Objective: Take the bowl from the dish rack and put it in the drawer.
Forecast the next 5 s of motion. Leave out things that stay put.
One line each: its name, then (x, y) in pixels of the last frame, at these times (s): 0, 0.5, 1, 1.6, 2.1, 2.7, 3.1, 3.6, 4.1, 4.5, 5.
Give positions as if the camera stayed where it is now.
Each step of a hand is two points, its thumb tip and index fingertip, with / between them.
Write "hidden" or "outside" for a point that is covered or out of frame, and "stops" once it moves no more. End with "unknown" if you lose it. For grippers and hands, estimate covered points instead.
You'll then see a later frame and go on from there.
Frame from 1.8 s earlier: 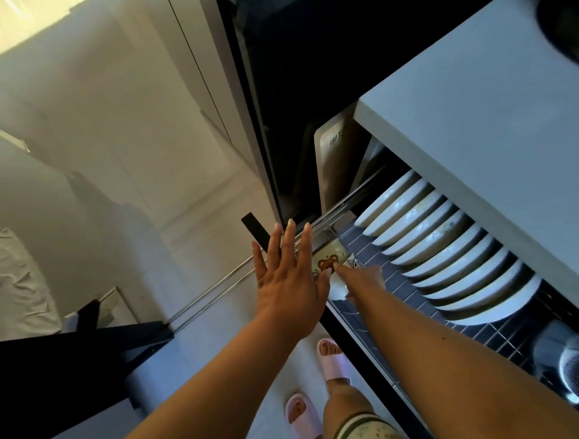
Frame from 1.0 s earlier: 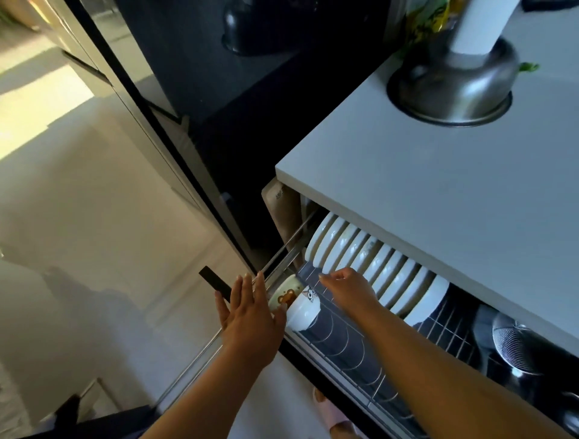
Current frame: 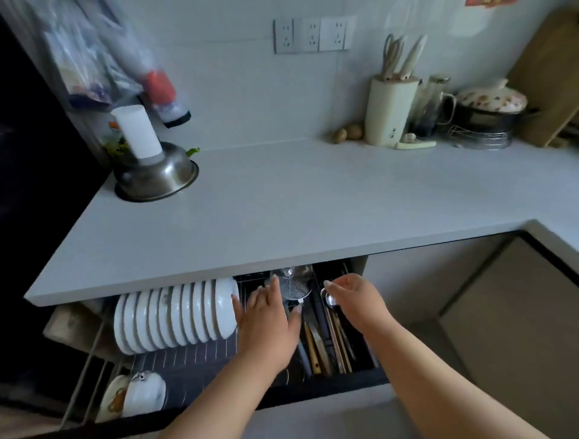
plain white bowl: hidden outside outside outside outside outside outside (555, 216) (365, 269) (276, 284) (225, 313)
left hand: (295, 298)/(270, 267) (480, 268)/(452, 234) outside outside outside outside outside (525, 214)/(523, 219) (336, 271)/(338, 271) (252, 293)/(254, 297) (161, 353)/(150, 362)
right hand: (327, 280)/(337, 297) (512, 259)/(510, 269) outside outside outside outside outside outside (387, 256)/(376, 263) (292, 267)/(285, 271) (231, 300)/(235, 297)

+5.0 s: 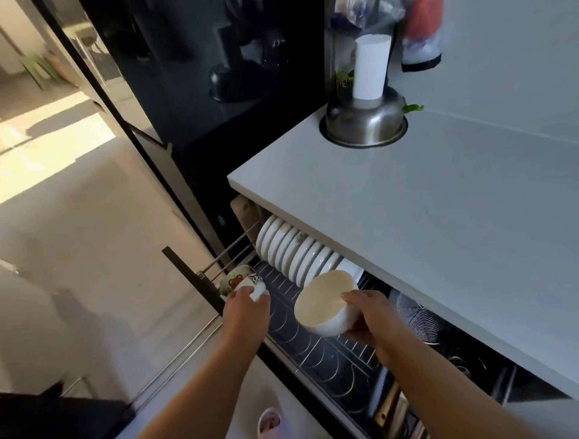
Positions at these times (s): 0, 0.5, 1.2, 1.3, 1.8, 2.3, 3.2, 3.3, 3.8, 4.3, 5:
plain white bowl: (327, 303) (274, 302) (261, 303) stops
left hand: (263, 289)/(255, 286) (212, 265)/(188, 245) (216, 262)/(203, 241) (215, 263)/(203, 241) (216, 262)/(203, 240) (218, 266)/(208, 250) outside outside unknown
right hand: (341, 296)/(348, 293) (271, 291)/(288, 298) (255, 291)/(279, 294) (253, 292)/(280, 295) (254, 287)/(282, 289) (266, 270)/(271, 282) outside unknown

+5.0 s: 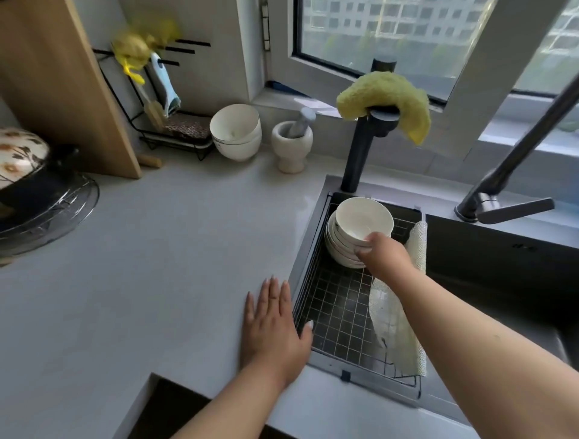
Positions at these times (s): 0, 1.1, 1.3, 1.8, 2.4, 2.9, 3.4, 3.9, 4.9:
plain white bowl: (364, 222) (345, 285) (324, 320) outside hidden hidden hidden hidden hidden
left hand: (309, 316)/(281, 274) (278, 288)/(284, 286) (284, 338)/(300, 330) outside unknown
right hand: (357, 245)/(367, 243) (354, 328)/(372, 315) (341, 374)/(357, 350) outside unknown

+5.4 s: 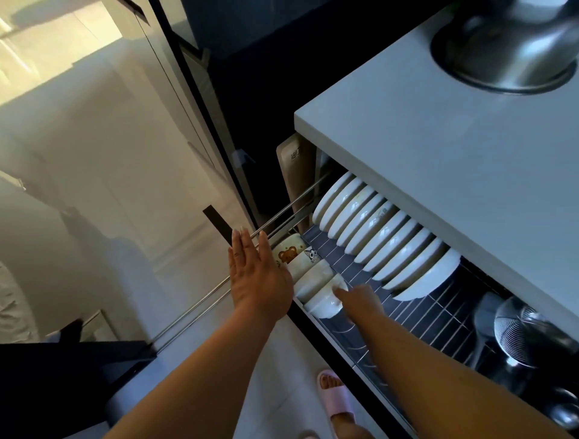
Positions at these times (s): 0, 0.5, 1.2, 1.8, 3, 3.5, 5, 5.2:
left hand: (282, 259)/(256, 227) (336, 286)/(312, 255) outside unknown
right hand: (332, 284)/(345, 297) (424, 304)/(428, 299) outside unknown

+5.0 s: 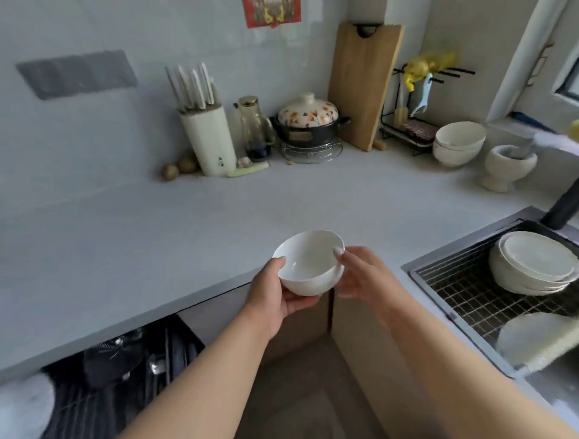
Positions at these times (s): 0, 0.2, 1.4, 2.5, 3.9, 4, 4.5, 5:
white bowl with black cartoon print: (309, 262) (214, 300) outside outside hidden hidden outside outside
left hand: (287, 259)/(296, 261) (190, 302)/(204, 302) outside outside outside outside (4, 430)/(15, 415) (264, 316)/(260, 310)
right hand: (331, 248)/(329, 255) (233, 285)/(230, 293) outside outside outside outside (83, 362)/(95, 357) (333, 285)/(337, 286)

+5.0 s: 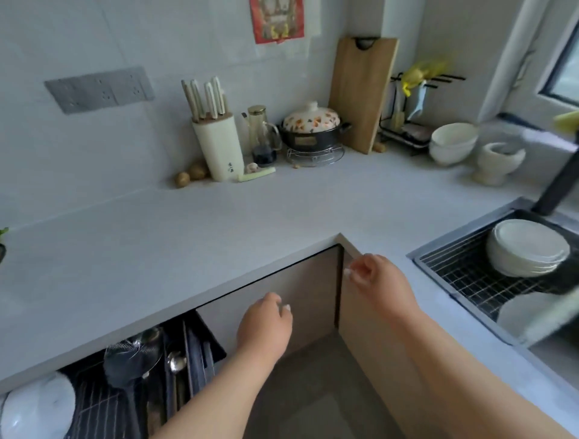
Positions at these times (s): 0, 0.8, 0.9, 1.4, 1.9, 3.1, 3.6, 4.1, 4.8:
plain white bowl: (530, 241) (530, 241) (530, 241) (530, 241) (527, 243) (389, 252) (253, 300) (54, 430) outside
left hand: (284, 301)/(279, 297) (418, 254)/(407, 231) (425, 255)/(413, 232) (430, 251)/(423, 223) (430, 251)/(424, 223) (372, 241)/(377, 248) (220, 298)/(240, 304) outside outside
right hand: (347, 267)/(350, 269) (488, 254)/(493, 260) (491, 254)/(497, 258) (503, 249)/(526, 249) (512, 247)/(522, 255) (420, 250)/(418, 252) (269, 287)/(263, 296) (68, 404)/(74, 408) outside

